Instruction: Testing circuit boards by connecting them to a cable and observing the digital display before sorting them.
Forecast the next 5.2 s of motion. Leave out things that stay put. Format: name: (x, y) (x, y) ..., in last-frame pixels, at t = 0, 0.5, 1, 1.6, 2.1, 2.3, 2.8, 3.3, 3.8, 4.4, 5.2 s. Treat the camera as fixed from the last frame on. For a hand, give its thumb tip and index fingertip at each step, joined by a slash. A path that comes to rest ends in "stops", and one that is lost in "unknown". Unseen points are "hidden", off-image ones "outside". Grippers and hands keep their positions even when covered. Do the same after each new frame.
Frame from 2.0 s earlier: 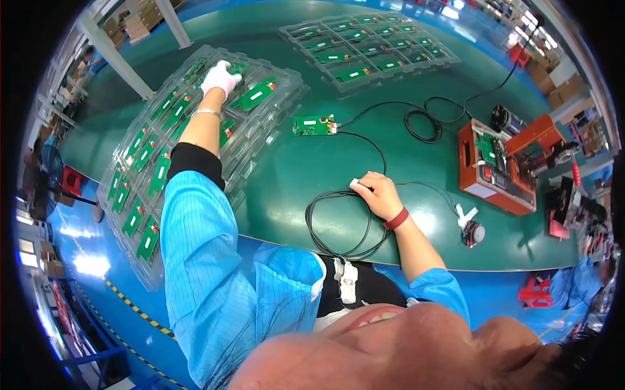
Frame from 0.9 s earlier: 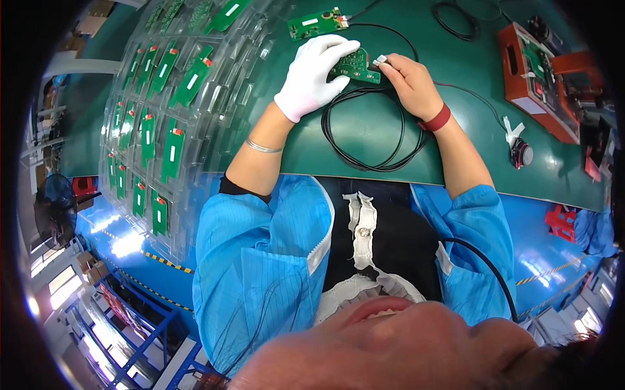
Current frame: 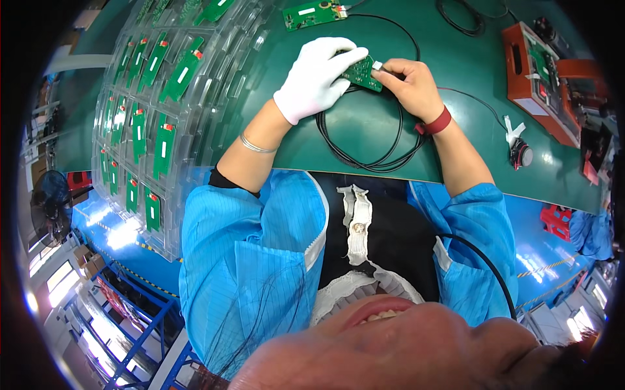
green LED display circuit board: (357, 72) (356, 69) (356, 71) (347, 74) (340, 54) (338, 58) (349, 61) (343, 55) (346, 54) (350, 53) (362, 57)
coiled black cable with white plug: (373, 117) (374, 115) (374, 113) (369, 113) (371, 113) (367, 111) (373, 110) (378, 105) stops
thin red and black speaker wire: (451, 90) (466, 84) stops
left hand: (343, 78)/(365, 56) (342, 78)/(363, 50) (339, 79)/(362, 51) (324, 82)/(351, 54) (316, 61)/(331, 23) (315, 71)/(331, 34) (329, 74)/(341, 37) (326, 71)/(332, 35) unknown
right hand: (377, 73)/(384, 83) (393, 59)/(388, 62) (375, 71)/(378, 77) (358, 69)/(364, 78) (367, 64)/(371, 75) (365, 68)/(372, 78) (375, 68)/(387, 81) (483, 56)/(500, 46) (506, 84)/(529, 80) (510, 88)/(528, 81) (398, 61)/(392, 49)

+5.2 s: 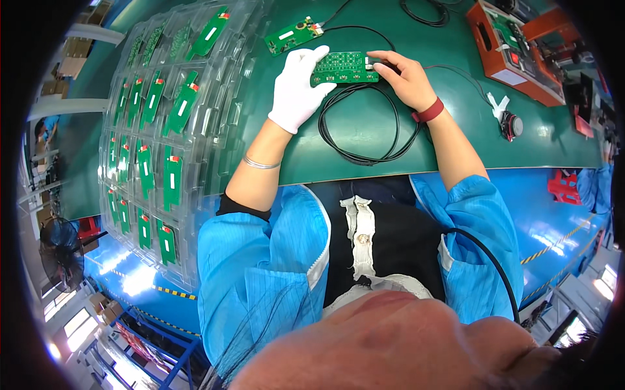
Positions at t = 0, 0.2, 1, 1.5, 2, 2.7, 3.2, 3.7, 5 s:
green LED display circuit board: (343, 68) (342, 70) (330, 67) (330, 66) (344, 65) (340, 68) (325, 68) stops
left hand: (329, 86)/(323, 48) (330, 82)/(322, 45) (291, 64)/(296, 54) (291, 63)/(297, 52) (297, 68)/(301, 57) (307, 69)/(310, 53) (293, 68)/(297, 54) (290, 69)/(293, 55) (295, 71)/(298, 57)

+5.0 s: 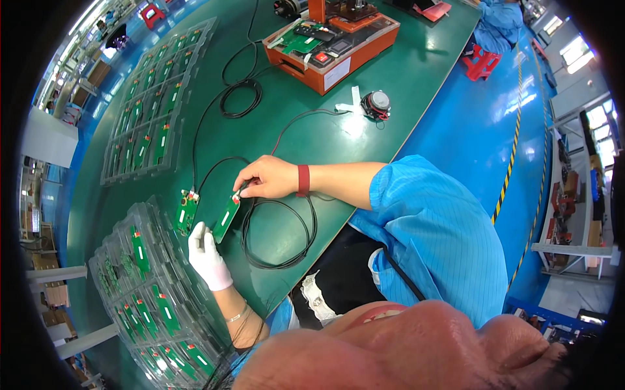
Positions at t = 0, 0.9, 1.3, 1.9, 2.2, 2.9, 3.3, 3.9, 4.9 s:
green LED display circuit board: (226, 218) (233, 209) (234, 207) stops
left hand: (209, 235)/(202, 223) (215, 231)/(211, 217) (219, 229)/(210, 213) (236, 233)/(208, 207) (236, 232)/(208, 207) (234, 230)/(209, 209) (230, 227)/(206, 208) stops
right hand: (247, 194)/(240, 192) (256, 189)/(241, 180) (261, 194)/(230, 181) stops

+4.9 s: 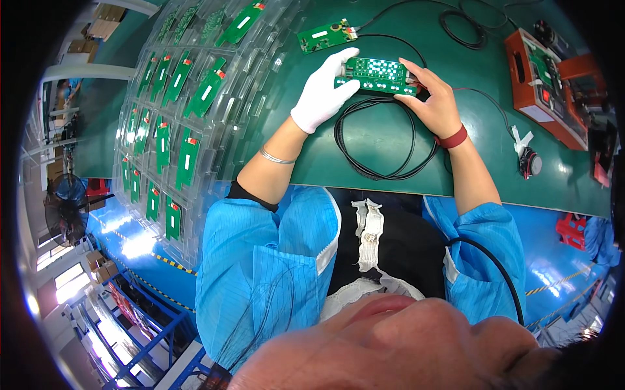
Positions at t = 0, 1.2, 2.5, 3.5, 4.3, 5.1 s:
left hand: (352, 87)/(355, 55) (356, 87)/(348, 53) (357, 96)/(355, 54) (357, 97)/(353, 53) (358, 97)/(353, 53) (362, 101)/(353, 55)

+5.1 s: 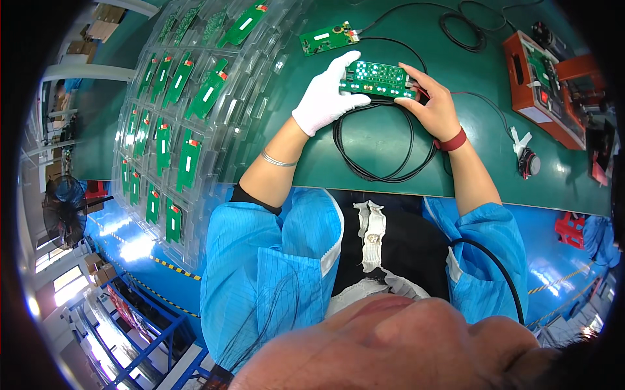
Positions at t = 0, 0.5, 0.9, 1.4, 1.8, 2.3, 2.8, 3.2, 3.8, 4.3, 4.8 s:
left hand: (363, 103)/(354, 57) (363, 93)/(354, 54) (360, 100)/(356, 61) (355, 101)/(354, 60) (357, 97)/(355, 55) (360, 96)/(357, 54) (359, 99)/(357, 57) (360, 98)/(357, 56) (359, 101)/(357, 60) (359, 98)/(356, 56) (346, 94)/(355, 59)

